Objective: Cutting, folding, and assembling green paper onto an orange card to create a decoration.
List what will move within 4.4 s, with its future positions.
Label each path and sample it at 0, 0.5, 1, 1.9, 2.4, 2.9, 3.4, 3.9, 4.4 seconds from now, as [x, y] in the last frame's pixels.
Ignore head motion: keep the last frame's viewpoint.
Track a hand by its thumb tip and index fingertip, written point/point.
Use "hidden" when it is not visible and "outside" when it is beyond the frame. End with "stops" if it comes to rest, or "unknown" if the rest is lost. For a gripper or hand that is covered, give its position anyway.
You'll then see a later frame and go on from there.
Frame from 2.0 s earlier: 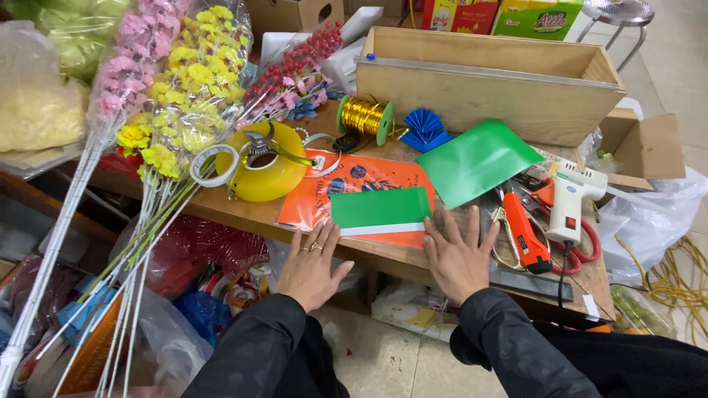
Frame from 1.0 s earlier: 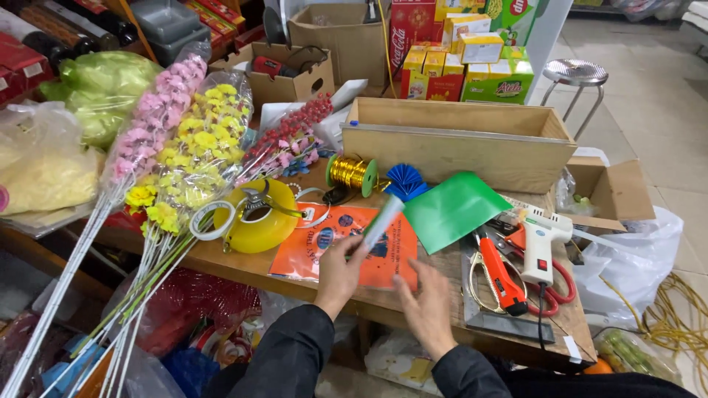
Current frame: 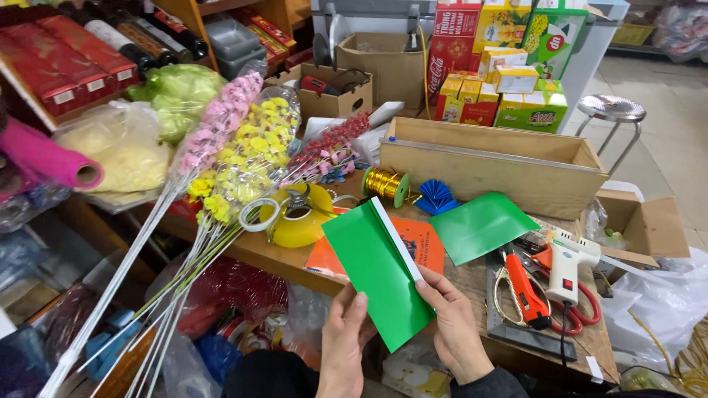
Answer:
green paper with white back and pleated folds: [379, 273] [379, 337] [369, 347] [366, 347] [373, 350] [374, 351] [389, 327] [387, 266] [386, 253]
left hand: [364, 292]/[361, 279] [376, 340]/[385, 333] [359, 356]/[370, 344] [353, 346]/[357, 333] [364, 349]/[368, 337] [361, 351]/[365, 337] [389, 333]/[379, 290] [379, 278]/[382, 275] [373, 265]/[373, 266]
right hand: [419, 285]/[415, 271] [418, 327]/[415, 309] [414, 331]/[409, 318] [409, 332]/[401, 328] [399, 351]/[401, 336] [409, 343]/[398, 347] [415, 332]/[414, 328] [418, 280]/[412, 276] [414, 264]/[413, 265]

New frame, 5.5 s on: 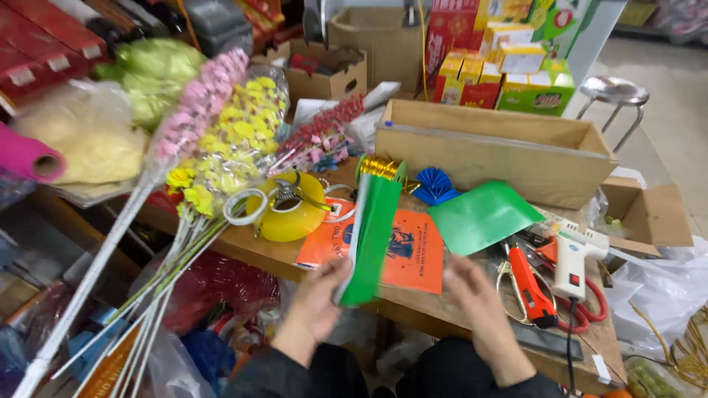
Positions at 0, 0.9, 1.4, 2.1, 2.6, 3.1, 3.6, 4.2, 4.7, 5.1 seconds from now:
green paper with white back and pleated folds: [371, 232] [435, 392] [427, 392] [433, 383] [433, 381] [431, 381] [433, 383] [393, 379] [402, 362] [366, 229]
left hand: [354, 272]/[359, 268] [397, 397]/[397, 371] outside/[406, 378] [388, 388]/[392, 369] [375, 380]/[380, 363] [373, 380]/[379, 363] [391, 395]/[389, 369] [382, 389]/[382, 370] [371, 343]/[381, 334] [359, 267]/[358, 268]
right hand: [440, 279]/[444, 261] outside/[455, 375] outside/[448, 374] outside/[464, 365] [477, 397]/[473, 367] outside/[472, 368] [475, 396]/[472, 366] [477, 393]/[492, 343] [432, 333]/[424, 326] [408, 268]/[397, 261]

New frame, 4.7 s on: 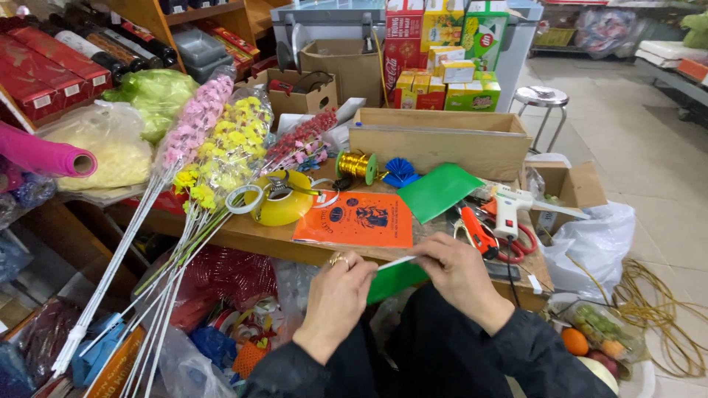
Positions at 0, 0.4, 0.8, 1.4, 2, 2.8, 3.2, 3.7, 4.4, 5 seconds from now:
green paper with white back and pleated folds: [394, 277] [360, 205] [357, 213] [359, 220] [354, 212] [365, 207] [365, 207] [368, 217] stops
left hand: [370, 267]/[377, 261] [356, 235]/[356, 236] [360, 239]/[358, 240] [349, 243]/[348, 245] [343, 233]/[341, 234] [339, 222]/[336, 223] [357, 225]/[330, 209] [368, 243]/[367, 243] [351, 237]/[346, 240] [348, 239]/[346, 242]
right hand: [414, 253]/[408, 248] [397, 234]/[387, 229] [377, 230]/[375, 230] [379, 233]/[381, 234] [390, 220]/[399, 211] [395, 204]/[406, 182] [381, 228]/[378, 229] [379, 235]/[379, 235] [400, 233]/[401, 235] [401, 236]/[407, 237]

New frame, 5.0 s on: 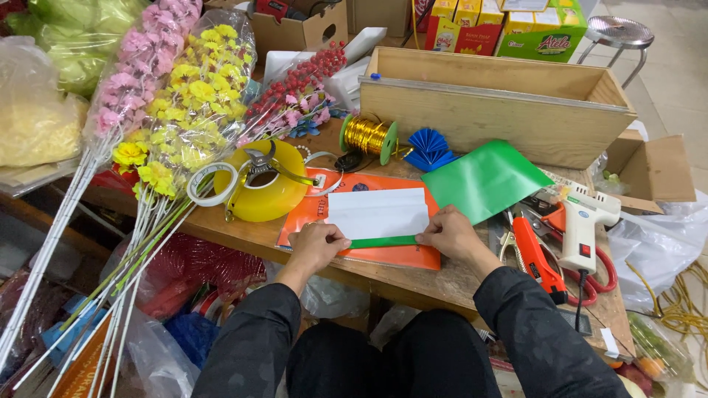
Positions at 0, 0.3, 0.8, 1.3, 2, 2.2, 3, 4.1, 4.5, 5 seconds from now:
left hand: [348, 243]/[346, 245] [347, 245]/[344, 247] [347, 243]/[340, 244] [344, 241]/[340, 243] [345, 244]/[333, 247] [335, 246]/[319, 247] [395, 247]/[392, 232] [365, 248]/[369, 241] [362, 245]/[360, 246] [353, 240]/[346, 238]
right hand: [419, 237]/[426, 238] [418, 236]/[425, 238] [405, 247]/[395, 223] [362, 257]/[368, 236] [429, 253]/[429, 237] [429, 253]/[429, 239] [446, 251]/[448, 228] [393, 241]/[387, 241] [401, 239]/[400, 239] [406, 229]/[407, 231]

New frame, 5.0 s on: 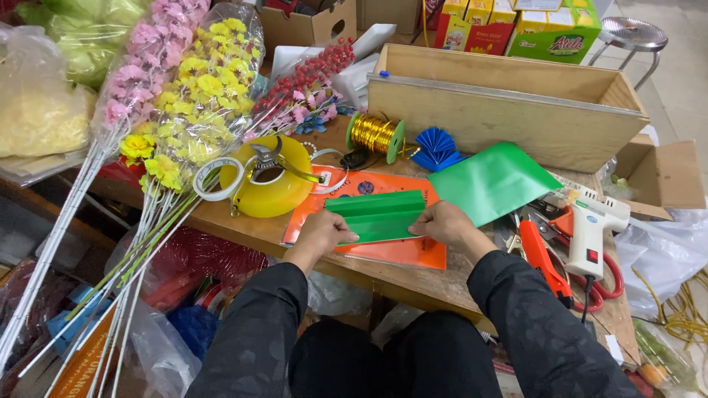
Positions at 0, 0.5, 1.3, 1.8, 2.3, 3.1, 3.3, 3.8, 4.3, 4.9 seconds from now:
left hand: [359, 240]/[352, 237] [356, 239]/[343, 240] [355, 238]/[342, 239] [356, 239]/[343, 240] [356, 239]/[341, 241] [345, 241]/[322, 243] [340, 243]/[320, 245] [339, 242]/[333, 229] [393, 269]/[381, 237] [364, 274]/[342, 243]
right hand: [413, 230]/[414, 232] [413, 231]/[416, 233] [387, 239]/[384, 224] [359, 255]/[365, 236] [424, 245]/[419, 229] [433, 244]/[430, 231] [434, 245]/[430, 230] [405, 250]/[403, 230] [396, 258]/[388, 237] [438, 255]/[434, 236]

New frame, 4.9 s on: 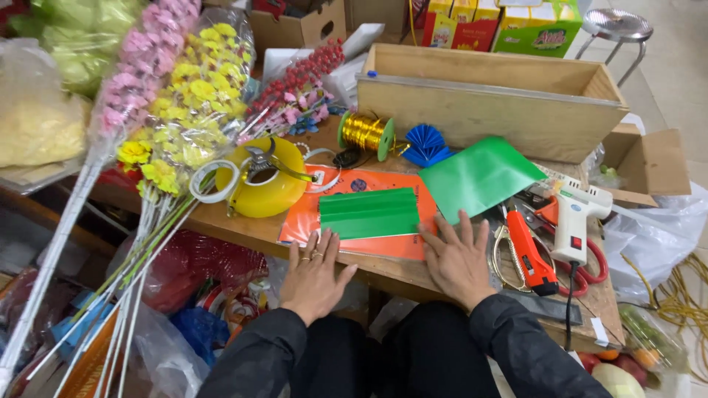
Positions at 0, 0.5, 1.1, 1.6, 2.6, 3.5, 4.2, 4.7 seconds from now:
green paper with white back and pleated folds: [370, 213] [370, 251] [375, 205] [377, 224] stops
left hand: [358, 268]/[337, 240] [366, 312]/[367, 294] [362, 232]/[371, 222] [368, 244]/[366, 243] [360, 241]/[356, 237] [361, 242]/[355, 240] [337, 247]/[324, 244] [334, 244]/[324, 240]
right hand: [429, 248]/[425, 230] [387, 284]/[380, 285] [399, 228]/[390, 229] [396, 237]/[396, 236] [392, 241]/[387, 226] [427, 250]/[426, 233] [433, 249]/[432, 236] [340, 262]/[350, 232]

